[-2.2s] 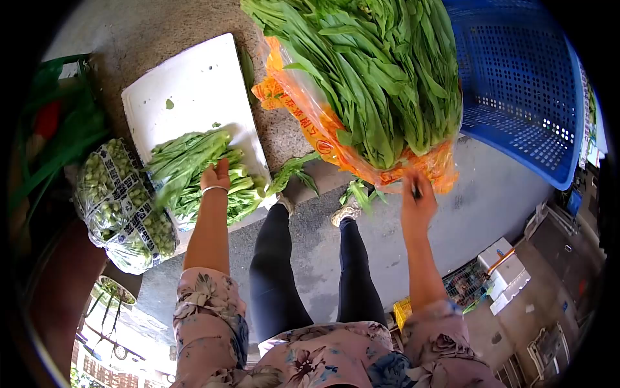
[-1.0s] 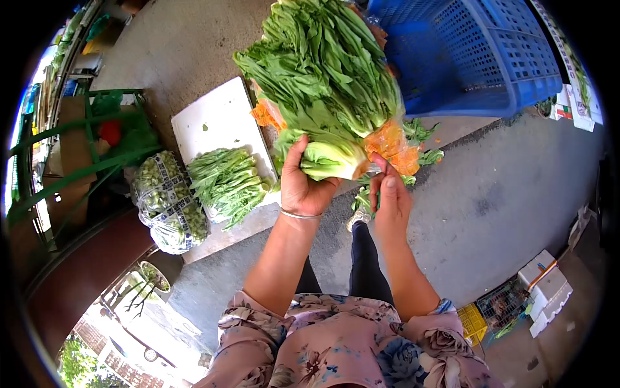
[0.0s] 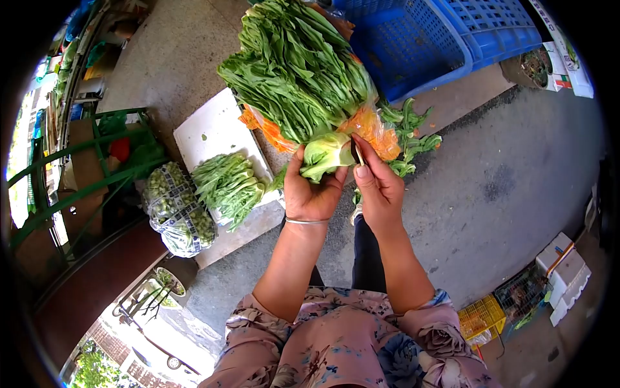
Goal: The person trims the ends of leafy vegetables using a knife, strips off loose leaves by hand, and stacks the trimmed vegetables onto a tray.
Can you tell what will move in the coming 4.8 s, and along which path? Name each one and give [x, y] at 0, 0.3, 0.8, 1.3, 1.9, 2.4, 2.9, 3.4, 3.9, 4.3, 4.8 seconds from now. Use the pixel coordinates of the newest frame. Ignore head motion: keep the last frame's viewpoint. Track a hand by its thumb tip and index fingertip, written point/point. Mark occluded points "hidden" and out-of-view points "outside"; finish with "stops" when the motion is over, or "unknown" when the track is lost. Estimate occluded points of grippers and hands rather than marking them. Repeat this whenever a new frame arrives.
small knife with green handle: [356, 158] [335, 167] [333, 206] [356, 211] [339, 118] [330, 122] [354, 164] [361, 178] [385, 178] [395, 215] [273, 144]
long-leaf lettuce head: [325, 155] [305, 156] [273, 168] [211, 196] [237, 199] stops
long-leaf lettuce head: hidden hidden hidden hidden [313, 94] [297, 95] [299, 135] [316, 143] [334, 150] [306, 144] [218, 148]
left hand: [298, 147]/[319, 136] [284, 150]/[304, 138] [272, 162]/[286, 152] [216, 192]/[221, 185] [237, 198]/[241, 197] [278, 138]/[294, 135] [296, 134]/[316, 126] [316, 145]/[341, 139] [334, 149]/[351, 143] [314, 152]/[329, 144] [240, 173]/[241, 163]
right hand: [358, 165]/[359, 136] [338, 173]/[346, 139] [352, 175]/[347, 168] [350, 198]/[352, 202] [330, 126]/[343, 112] [314, 128]/[330, 117] [353, 171]/[357, 145] [356, 185]/[369, 148] [387, 183]/[383, 160] [400, 186]/[407, 177] [258, 152]/[264, 134]

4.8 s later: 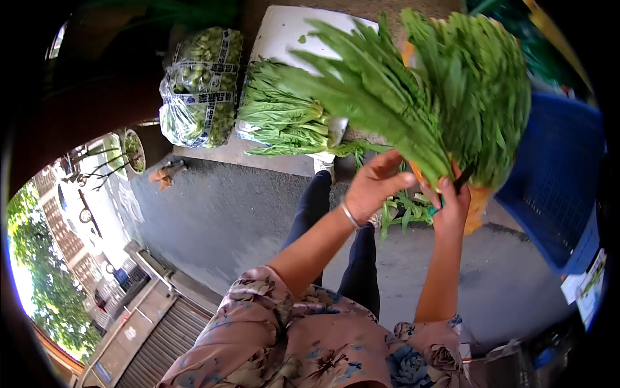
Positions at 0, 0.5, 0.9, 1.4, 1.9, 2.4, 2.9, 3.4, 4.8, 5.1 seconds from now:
small knife with green handle: [455, 186] [338, 70] [339, 106] [351, 93] [318, 73] [360, 106] [415, 160] [467, 230] hidden [486, 294]
long-leaf lettuce head: [387, 107] [289, 59] [296, 69] [304, 66] [298, 62] [311, 67] stops
long-leaf lettuce head: hidden hidden hidden hidden hidden hidden [482, 152] [476, 181] [486, 279] [490, 279]
loose lettuce leaf: hidden hidden hidden hidden hidden hidden hidden hidden [509, 283] [506, 267]
left hand: [405, 176]/[405, 158] [289, 120]/[299, 95] [292, 125]/[299, 103] [301, 124]/[314, 105] [305, 128]/[318, 107] [364, 127]/[371, 114] [466, 180]/[464, 173] [482, 193]/[477, 189] [499, 268]/[499, 265] [496, 282]/[498, 269]
right hand: [440, 177]/[445, 156] [323, 69]/[328, 62] [316, 87]/[338, 88] [333, 94]/[347, 91] [324, 81]/[319, 68] [456, 167]/[456, 160] [482, 183]/[480, 181] [462, 220]/[471, 216] [491, 311]/[501, 298] [489, 295]/[483, 282]

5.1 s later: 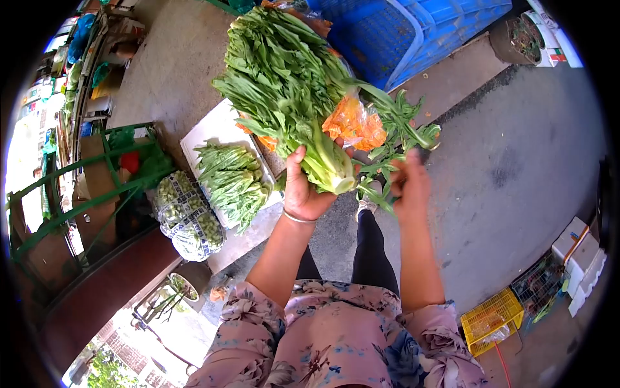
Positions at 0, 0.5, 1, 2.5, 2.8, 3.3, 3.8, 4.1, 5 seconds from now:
small knife with green handle: [418, 157] [355, 184] hidden [323, 192] [326, 160] [255, 170] [251, 170] [254, 166] [239, 162]
long-leaf lettuce head: [225, 155] [225, 155] [225, 155] [225, 155] [225, 155] [225, 155] [225, 155] [225, 155] [220, 170]
long-leaf lettuce head: [312, 150] [275, 141] [283, 142] [227, 216] [240, 200] [239, 201] [240, 200] [240, 200] [249, 204]
left hand: [302, 147]/[328, 133] [257, 167]/[300, 142] [296, 154]/[308, 141] [231, 200]/[239, 208] [241, 192]/[249, 193] [233, 195]/[220, 197] [236, 190]/[232, 180] [236, 190]/[231, 181] [240, 206]/[251, 199]
right hand: [416, 154]/[403, 152] [326, 189]/[332, 158] [383, 156]/[387, 151] [315, 193]/[325, 183] [316, 158]/[319, 156] [249, 174]/[254, 174] [249, 175]/[251, 169] [248, 174]/[251, 170] [229, 168]/[226, 158]

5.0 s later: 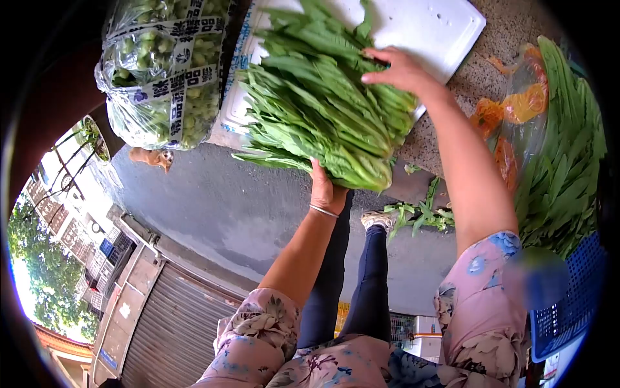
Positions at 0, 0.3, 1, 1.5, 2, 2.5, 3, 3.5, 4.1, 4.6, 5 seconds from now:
small knife with green handle: [387, 94] [379, 78] hidden hidden [520, 268] [524, 265] [487, 369] [473, 383] outside outside outside
long-leaf lettuce head: [329, 48] [347, 61] [387, 82] [387, 82] [387, 82] [387, 82] [387, 82] hidden hidden hidden hidden
long-leaf lettuce head: [325, 163] [324, 165] [316, 173] [316, 173] [316, 173] [316, 173] [316, 173] hidden hidden hidden hidden
long-leaf lettuce head: hidden hidden [550, 249] [538, 232] [542, 248] [547, 251] [515, 348] [486, 380] outside outside outside
left hand: [311, 158]/[327, 146] [312, 154]/[320, 149] [323, 189]/[315, 187] [447, 268]/[441, 251] [461, 277]/[458, 264] [462, 276]/[460, 265] [490, 351]/[491, 331] [492, 385]/[497, 370] outside/[486, 383] outside outside
right hand: [362, 82]/[366, 49] [370, 96]/[373, 70] [524, 275]/[527, 272] [518, 250]/[524, 249] [521, 263]/[527, 266] [519, 262]/[542, 267] [488, 366]/[502, 355] [472, 387]/[481, 375] outside outside/[474, 385] outside

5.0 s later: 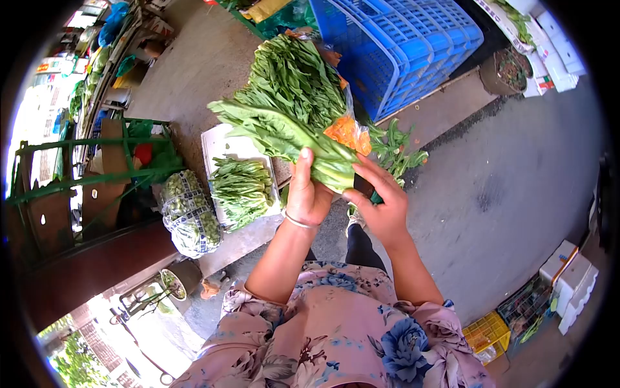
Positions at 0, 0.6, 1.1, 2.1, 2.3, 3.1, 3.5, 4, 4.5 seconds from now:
small knife with green handle: [368, 189] [377, 179] [338, 163] [336, 136] [348, 152] [296, 157] [326, 166] [351, 182] [298, 199]
long-leaf lettuce head: [295, 141] [280, 134] [268, 147] [233, 109] [237, 116] [227, 121] [238, 120] [250, 129] [218, 158]
loose lettuce leaf: hidden hidden hidden [244, 102] [249, 63] hidden hidden hidden hidden
left hand: [298, 151]/[319, 139] [272, 146]/[301, 135] [264, 155]/[280, 147] [251, 147]/[250, 123] [247, 145]/[245, 125] [240, 142]/[246, 124] [246, 147]/[251, 128] [253, 146]/[267, 129] [224, 188]/[239, 162]
right hand: [348, 196]/[364, 162] [374, 150]/[375, 145] [322, 167]/[322, 164] [314, 141]/[315, 134] [338, 124]/[341, 120] [288, 167]/[304, 119] [309, 168]/[312, 136] [340, 159]/[345, 147] [274, 172]/[277, 161]

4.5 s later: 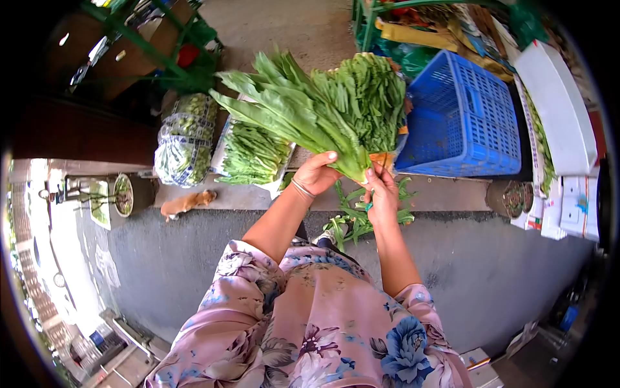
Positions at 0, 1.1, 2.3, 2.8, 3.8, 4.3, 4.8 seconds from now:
small knife with green handle: [370, 199] [403, 166] [291, 125] [307, 146] [344, 194] [338, 228] [356, 219]
long-leaf lettuce head: [305, 116] [279, 148] [271, 118] stops
long-leaf lettuce head: hidden hidden hidden hidden [333, 146] [338, 129] [343, 127]
orange and clear plastic bag: [383, 160] [383, 160] [383, 160] [335, 150] [354, 175] [364, 173] [364, 173]
left hand: [330, 150]/[347, 139] [278, 156]/[299, 148] [264, 200]/[260, 194] [301, 165]/[301, 160] [323, 168]/[320, 168] [343, 151]/[329, 142] [341, 142]/[346, 145]
right hand: [370, 168]/[369, 160] [391, 166]/[393, 162] [289, 130]/[292, 122] [369, 146]/[368, 145] [352, 182]/[353, 180] [343, 216]/[341, 217] [364, 208]/[359, 208]

